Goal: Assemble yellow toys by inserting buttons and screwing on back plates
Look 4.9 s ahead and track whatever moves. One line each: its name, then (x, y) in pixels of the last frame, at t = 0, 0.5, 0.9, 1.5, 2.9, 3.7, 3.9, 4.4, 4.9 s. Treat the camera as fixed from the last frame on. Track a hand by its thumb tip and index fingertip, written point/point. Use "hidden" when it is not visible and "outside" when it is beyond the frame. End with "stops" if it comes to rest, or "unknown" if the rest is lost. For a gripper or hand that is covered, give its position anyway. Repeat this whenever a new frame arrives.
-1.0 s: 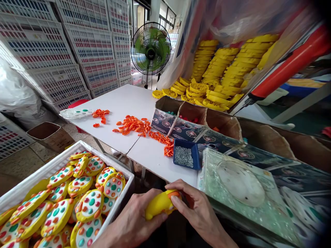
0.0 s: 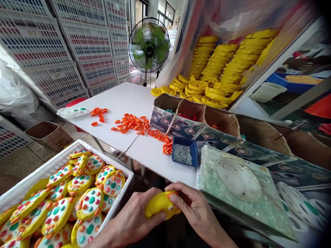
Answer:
yellow duck toy shell: (161, 205) (161, 222) (149, 204) (132, 194) (129, 188) (131, 197) (133, 199) (132, 200) (134, 204)
orange duck beak: hidden hidden hidden hidden (149, 132) (132, 172) (135, 174) (139, 181) (140, 180)
left hand: (165, 216)/(165, 208) (161, 224)/(162, 207) (145, 188)/(146, 179) (126, 183)/(130, 172) (124, 184)/(128, 173) (129, 181)/(134, 172) (131, 184)/(134, 174) (131, 190)/(136, 176) (133, 190)/(136, 178)
right hand: (170, 196)/(165, 195) (170, 199)/(162, 193) (165, 185)/(159, 174) (145, 141)/(142, 138) (149, 131)/(146, 128) (143, 179)/(131, 175) (141, 178)/(134, 179) (139, 181)/(137, 168) (141, 182)/(136, 173)

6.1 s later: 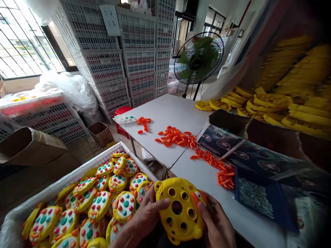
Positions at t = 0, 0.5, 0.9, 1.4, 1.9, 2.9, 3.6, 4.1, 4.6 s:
yellow duck toy shell: (179, 209) (167, 201) (158, 195) (159, 196) (161, 197) (160, 201) (165, 211) (162, 214) (161, 206)
orange duck beak: (197, 200) (183, 201) (173, 201) (175, 204) (176, 204) (175, 205) (183, 219) (178, 222) (174, 220)
orange duck foot: (158, 141) (158, 141) (156, 139) (157, 143) (160, 147) (157, 162) (156, 182) (161, 188) (158, 177)
right hand: (199, 200)/(200, 193) (176, 157)/(174, 154) (153, 140)/(154, 136) (155, 146)/(156, 142) (158, 149)/(159, 146) (154, 163)/(156, 163) (158, 183)/(159, 183) (160, 190)/(158, 186) (163, 186)/(157, 179)

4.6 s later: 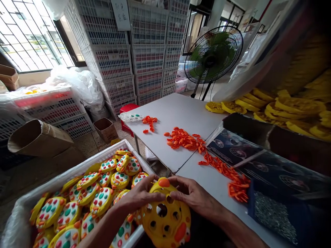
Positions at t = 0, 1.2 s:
yellow duck toy shell: (165, 214) (158, 202)
left hand: (164, 196)/(165, 183) (156, 198)/(158, 185)
right hand: (169, 194)/(162, 184) (172, 145)/(169, 141)

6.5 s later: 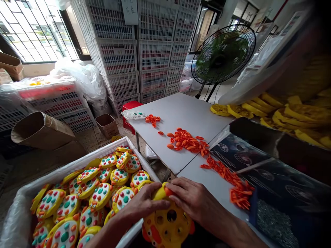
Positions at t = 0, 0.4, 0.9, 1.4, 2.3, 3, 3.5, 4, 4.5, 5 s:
yellow duck toy shell: (169, 219) (174, 226) (178, 233) (185, 233) outside hidden hidden hidden hidden hidden
orange duck beak: (156, 234) (161, 241) (162, 247) (168, 246) outside hidden hidden hidden hidden hidden
orange duck foot: (192, 227) (201, 239) (204, 247) outside outside hidden hidden hidden hidden hidden
orange duck foot: (169, 191) (175, 194) (184, 207) (183, 202) (268, 240) hidden hidden hidden hidden hidden
left hand: (174, 206)/(173, 194) (182, 213)/(180, 202) (188, 229)/(181, 218) (186, 224)/(186, 207) outside/(253, 227) unknown
right hand: (170, 194)/(162, 188) (179, 199)/(167, 190) (182, 210)/(178, 203) (193, 216)/(184, 196) unknown

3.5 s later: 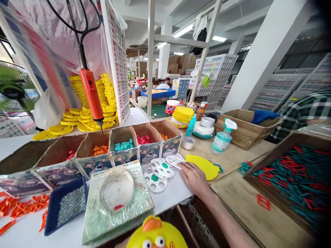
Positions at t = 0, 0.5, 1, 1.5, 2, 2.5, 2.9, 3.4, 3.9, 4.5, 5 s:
yellow duck toy shell: outside (135, 247) (133, 221) (128, 230) (125, 231) (123, 228) (118, 233) (114, 232) (115, 229) (119, 219) (117, 228)
white disc with green center: (176, 161) (177, 176) (158, 211) (153, 223) (147, 226) (141, 225) (142, 227) (141, 227) (143, 223) (133, 216) (123, 228)
orange duck beak: outside (140, 232) (135, 203) (129, 208) (125, 206) (120, 202) (117, 207) (115, 208) (115, 206) (114, 196) (105, 202)
right hand: (181, 170)/(177, 165) (190, 171)/(186, 167) (155, 231)/(168, 199) (154, 236)/(162, 214) (148, 246)/(163, 206) (140, 247)/(156, 209) (146, 246)/(158, 209) (143, 247)/(157, 209) (144, 244)/(162, 209) outside/(147, 206) (129, 246)/(137, 217)

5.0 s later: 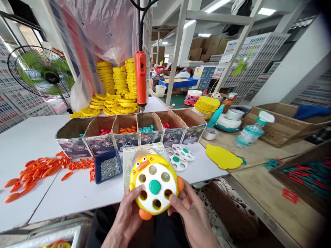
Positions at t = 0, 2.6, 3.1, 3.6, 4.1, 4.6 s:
yellow duck toy shell: (154, 184) (155, 186) (156, 184) (157, 181) (158, 188) (162, 182)
white disc with green center: (155, 187) (149, 194) (149, 192) (154, 193) (159, 196) (164, 187)
orange duck beak: (142, 165) (137, 178) (140, 174) (147, 170) (155, 169) (162, 163)
orange duck foot: (145, 214) hidden hidden hidden (140, 211) (141, 198)
orange duck foot: (180, 184) (175, 218) (174, 215) (178, 204) (181, 210) (183, 205)
left hand: (145, 184)/(141, 170) (153, 193)/(138, 156) (156, 192)/(138, 158) unknown

